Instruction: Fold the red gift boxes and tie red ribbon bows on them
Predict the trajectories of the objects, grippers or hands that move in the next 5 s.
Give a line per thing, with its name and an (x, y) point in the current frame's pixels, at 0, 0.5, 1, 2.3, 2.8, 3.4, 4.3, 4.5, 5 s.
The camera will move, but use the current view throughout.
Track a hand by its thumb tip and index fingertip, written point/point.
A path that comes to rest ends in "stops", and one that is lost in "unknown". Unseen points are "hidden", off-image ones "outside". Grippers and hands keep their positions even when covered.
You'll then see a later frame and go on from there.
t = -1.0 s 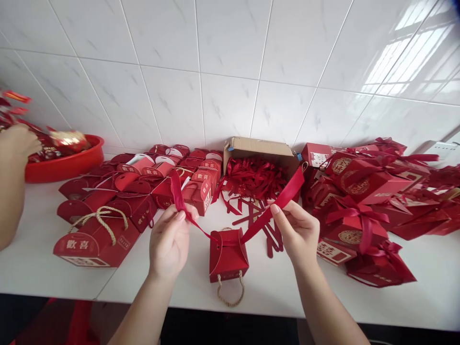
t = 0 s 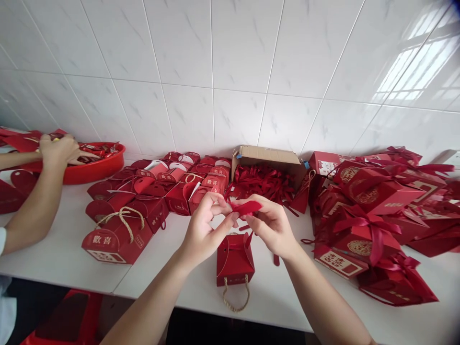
red satin ribbon: (243, 209) (233, 226) (233, 232) (235, 251) (236, 250) (241, 248) (239, 247) (236, 246) (241, 234)
left hand: (238, 214)/(233, 212) (228, 211)/(231, 204) (225, 204)/(230, 211) (227, 252)/(220, 242) (221, 245)/(204, 257) (221, 246)/(217, 242) (221, 247)/(219, 239) (222, 247)/(210, 264) (239, 224)/(245, 226)
right hand: (242, 213)/(235, 214) (251, 220)/(236, 224) (247, 225)/(236, 226) (246, 239)/(255, 249) (248, 245)/(260, 253) (254, 249)/(251, 246) (241, 243)/(236, 248) (240, 242)/(236, 249) (235, 248)/(239, 261)

